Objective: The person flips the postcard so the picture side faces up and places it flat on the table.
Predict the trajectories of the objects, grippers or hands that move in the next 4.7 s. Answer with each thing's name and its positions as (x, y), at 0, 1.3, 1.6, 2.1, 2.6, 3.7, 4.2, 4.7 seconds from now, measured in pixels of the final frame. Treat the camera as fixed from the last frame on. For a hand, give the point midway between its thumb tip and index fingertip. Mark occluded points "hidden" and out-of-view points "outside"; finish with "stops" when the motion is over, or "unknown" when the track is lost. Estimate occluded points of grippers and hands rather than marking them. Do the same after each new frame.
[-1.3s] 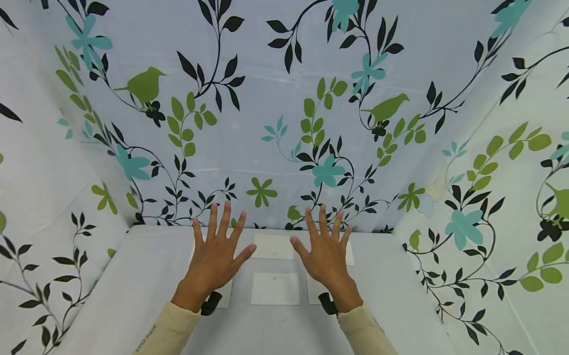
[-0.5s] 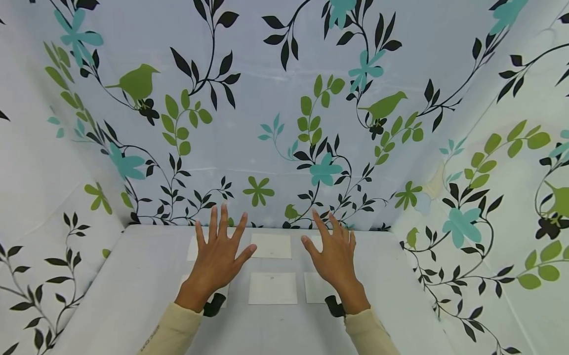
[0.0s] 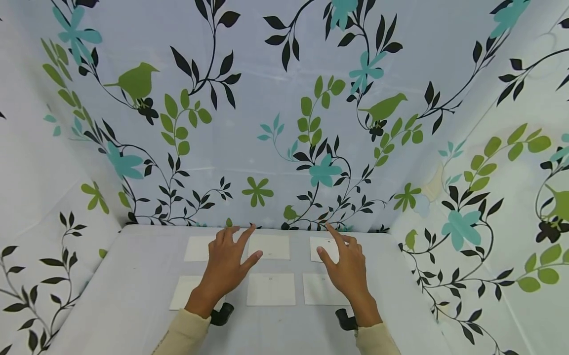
left hand: (254, 239) (291, 277) (295, 281) (299, 286) (301, 288) (300, 292) (300, 291) (301, 285)
right hand: (318, 236) (338, 273) (339, 278) (339, 284) stops

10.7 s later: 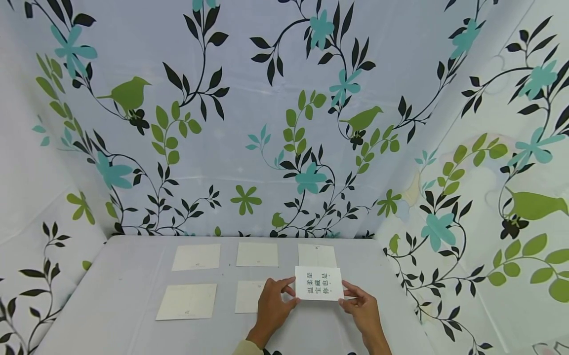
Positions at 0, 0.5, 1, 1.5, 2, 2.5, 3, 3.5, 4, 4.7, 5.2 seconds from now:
white postcard with large Chinese characters: (318, 283) (319, 285) (319, 287) (320, 289) (319, 291) stops
right hand: (336, 290) (336, 292) (337, 295) (338, 298) (338, 301) (338, 303) (338, 304) (339, 304) (339, 303) (333, 300) (330, 300)

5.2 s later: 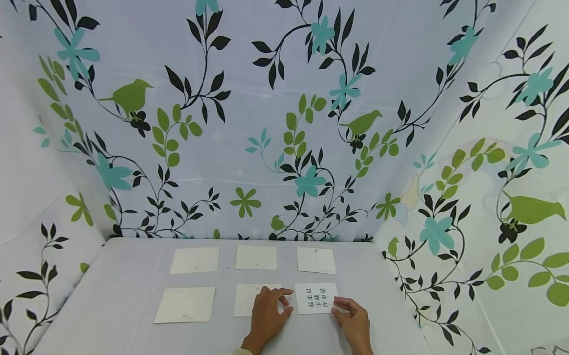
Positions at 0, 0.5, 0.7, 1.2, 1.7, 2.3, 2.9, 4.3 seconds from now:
left hand: (288, 299) (286, 299) (284, 298) (274, 297) (264, 300) (250, 302) (241, 301) (236, 303)
right hand: (329, 303) (327, 302) (325, 301) (320, 300) (315, 299) (311, 301) (306, 302) (288, 304)

